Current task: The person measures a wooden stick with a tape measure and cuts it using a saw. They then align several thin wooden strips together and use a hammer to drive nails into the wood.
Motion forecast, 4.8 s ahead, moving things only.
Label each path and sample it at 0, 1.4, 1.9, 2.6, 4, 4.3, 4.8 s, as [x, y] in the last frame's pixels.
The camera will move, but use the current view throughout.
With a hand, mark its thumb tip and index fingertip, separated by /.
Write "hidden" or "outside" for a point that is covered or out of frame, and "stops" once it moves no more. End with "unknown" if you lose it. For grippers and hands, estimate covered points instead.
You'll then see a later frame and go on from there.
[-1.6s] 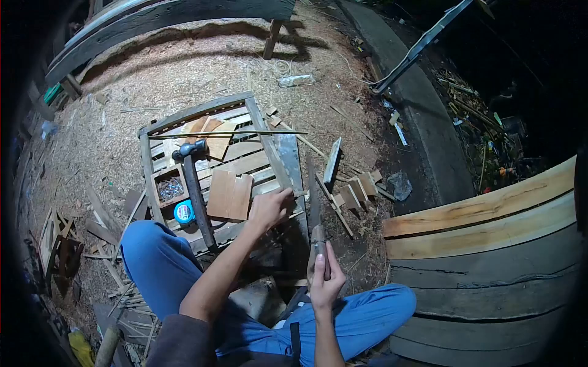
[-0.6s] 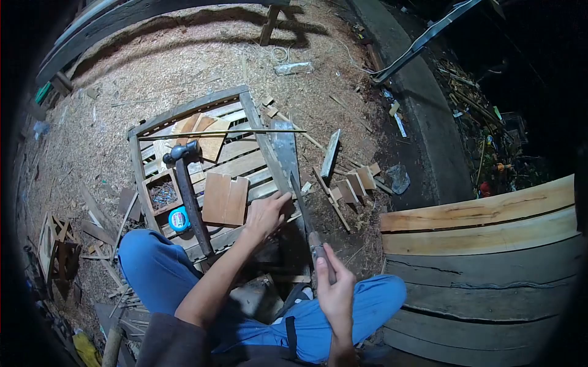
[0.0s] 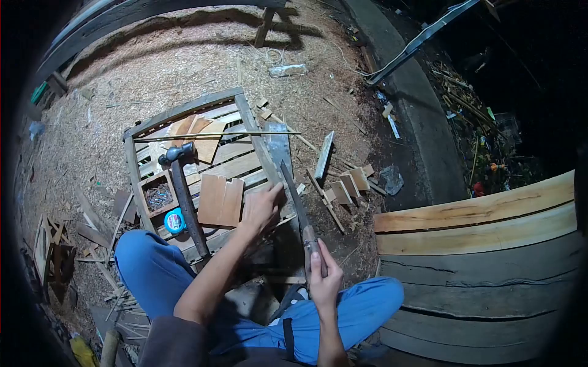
hand saw with brown handle: [301, 213] [295, 200] [298, 197] [287, 192] [256, 184] stops
left hand: [277, 200]/[279, 187] [280, 203]/[281, 189] [280, 198]/[276, 190] [251, 211]/[246, 199] [248, 255]/[253, 242] [245, 253]/[251, 239] [242, 249]/[249, 234]
right hand: [315, 253]/[319, 241] [313, 234]/[316, 222] [311, 234]/[313, 225] [296, 239]/[300, 222] [270, 246]/[266, 238] [267, 246]/[266, 241] [262, 241]/[263, 239]

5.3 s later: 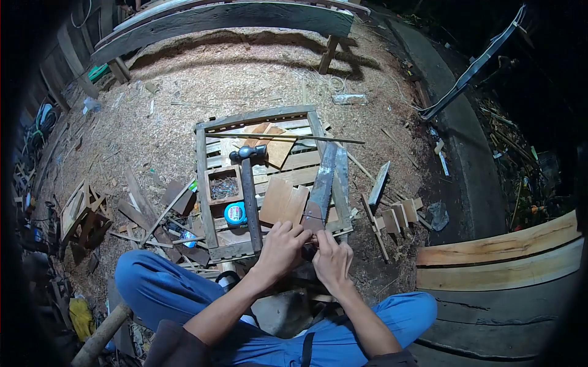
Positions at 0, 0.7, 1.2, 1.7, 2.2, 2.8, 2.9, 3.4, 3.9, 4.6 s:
short wooden stick: hidden [310, 227] [313, 231] [262, 196] stops
square wooden board with small wood pieces: hidden hidden hidden hidden hidden hidden hidden hidden [160, 282] [185, 269]
left hand: [299, 247]/[309, 234] [298, 235]/[302, 223] [304, 238]/[304, 223] [236, 233]/[229, 214] [214, 252]/[203, 231] [201, 290]/[191, 279] [207, 290]/[197, 279] [212, 296]/[204, 286] [174, 303]/[147, 268] [179, 281]/[167, 263]
right hand: [321, 243]/[319, 240] [318, 232]/[322, 224] [323, 240]/[327, 230] [279, 207]/[283, 200] [237, 233]/[239, 216] [228, 292]/[205, 284] [233, 291]/[209, 279] [236, 288]/[216, 282] [171, 300]/[158, 284] [201, 299]/[182, 270]

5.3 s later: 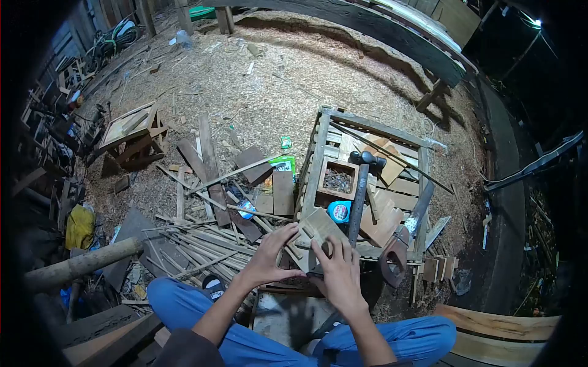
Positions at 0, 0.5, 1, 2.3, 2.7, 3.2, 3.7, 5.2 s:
square wooden board with small wood pieces: [315, 239] [314, 232] [303, 239] stops
grey thin wooden strip: [204, 266] [204, 266] [204, 266] [204, 266] [204, 266] [191, 271] [186, 267] [170, 266]
left hand: [304, 272]/[298, 229] [296, 250]/[290, 214] [271, 234]/[266, 204] [137, 268]/[125, 252] [172, 264]/[164, 252] [191, 263]/[185, 254] [196, 262]/[191, 253] [207, 265]/[200, 252]
right hand: [315, 275]/[315, 242] [311, 259]/[320, 236] [297, 257]/[292, 221] [240, 277]/[234, 258] [218, 260]/[219, 245] [230, 244]/[229, 232] [222, 258]/[222, 249] [214, 253]/[211, 245]

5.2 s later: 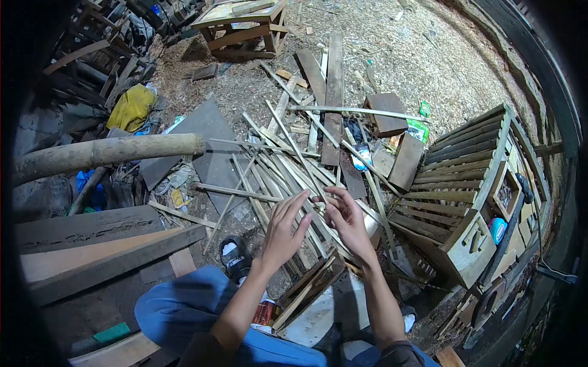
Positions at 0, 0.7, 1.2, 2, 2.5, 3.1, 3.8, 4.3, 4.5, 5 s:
grey thin wooden strip: [246, 194] [246, 194] [252, 185] [248, 179] stops
slender pale wooden strip: [298, 154] [334, 144] [341, 162] stops
long pale wooden strip: hidden hidden hidden hidden hidden [281, 177] [285, 210] [263, 218] [236, 214] [231, 203]
left hand: [310, 217]/[308, 194] [289, 216]/[286, 196] [277, 222]/[274, 207] [274, 218]/[272, 204] [276, 219]/[273, 205] [287, 216]/[283, 194] [300, 230]/[300, 217] [274, 225]/[278, 214] [249, 218]/[253, 207] [235, 210]/[239, 195]
right hand: [327, 204]/[325, 190] [337, 192]/[341, 177] [313, 226]/[320, 202] [307, 210]/[315, 203] [314, 199]/[315, 197] [333, 217]/[335, 211] [345, 239]/[348, 233] [326, 209]/[327, 192] [315, 212]/[328, 185] [308, 221]/[310, 212]

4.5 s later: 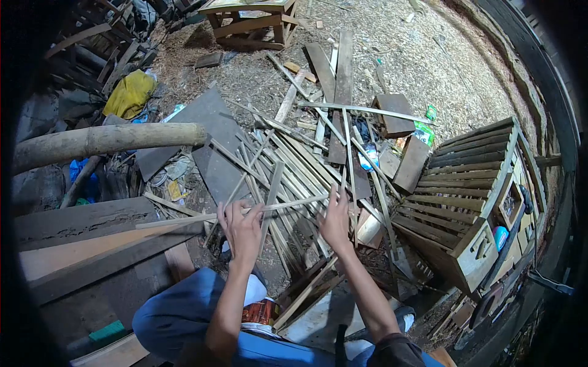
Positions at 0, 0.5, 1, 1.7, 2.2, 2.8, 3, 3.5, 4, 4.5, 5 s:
long pale wooden strip: [241, 211] [237, 200] [245, 196] [252, 195] [248, 193] [251, 192] [246, 191] [235, 194] [231, 194] [245, 183] [235, 151]
long dark wooden strip: hidden hidden hidden hidden hidden hidden hidden hidden hidden [290, 131] [274, 70]
short flat grey slat: [271, 200] [271, 200] [271, 200] [271, 200] [271, 200] [271, 200] [271, 200] [271, 200] [285, 218] [310, 206] hidden
left hand: [255, 217]/[261, 205] [241, 208]/[246, 192] [243, 206]/[251, 189] [254, 203]/[259, 189] [247, 202]/[254, 186] [248, 201]/[255, 186] [242, 204]/[250, 185] [234, 203]/[240, 188] [233, 202]/[237, 187] [238, 196]/[242, 180] [225, 173]/[224, 144]
right hand: [321, 211]/[337, 185] [311, 219]/[314, 210] [298, 220]/[303, 211] [294, 213]/[299, 204] [302, 203]/[304, 200] [293, 215]/[301, 192] [313, 189]/[315, 183] [270, 222]/[262, 205] [283, 212]/[293, 207] [310, 178]/[315, 175] [323, 160]/[323, 134]

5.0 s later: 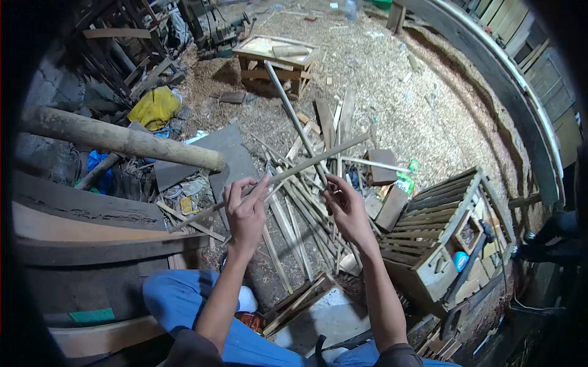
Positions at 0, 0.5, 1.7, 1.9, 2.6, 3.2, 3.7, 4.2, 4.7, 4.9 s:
long pale wooden strip: [271, 181] [410, 179] [514, 265] [511, 269] [496, 266] [496, 263] [498, 245] [493, 222] stops
long dark wooden strip: [301, 133] [462, 232] [522, 299] [520, 302] [497, 279] [499, 267] [500, 247] [494, 228] stops
left hand: [261, 193]/[266, 175] [409, 188]/[435, 171] [509, 265]/[515, 261] [508, 271]/[511, 267] [496, 260]/[501, 257] [488, 244]/[498, 239] [483, 226]/[495, 204] [479, 226]/[489, 204] stops
right hand: [324, 194]/[326, 178] [468, 246]/[471, 241] [522, 293]/[529, 289] [523, 289]/[535, 282] [496, 298]/[501, 291] [494, 289]/[503, 277] [497, 270]/[505, 255] [497, 246]/[503, 229] [498, 242]/[505, 229] [500, 242]/[508, 228]

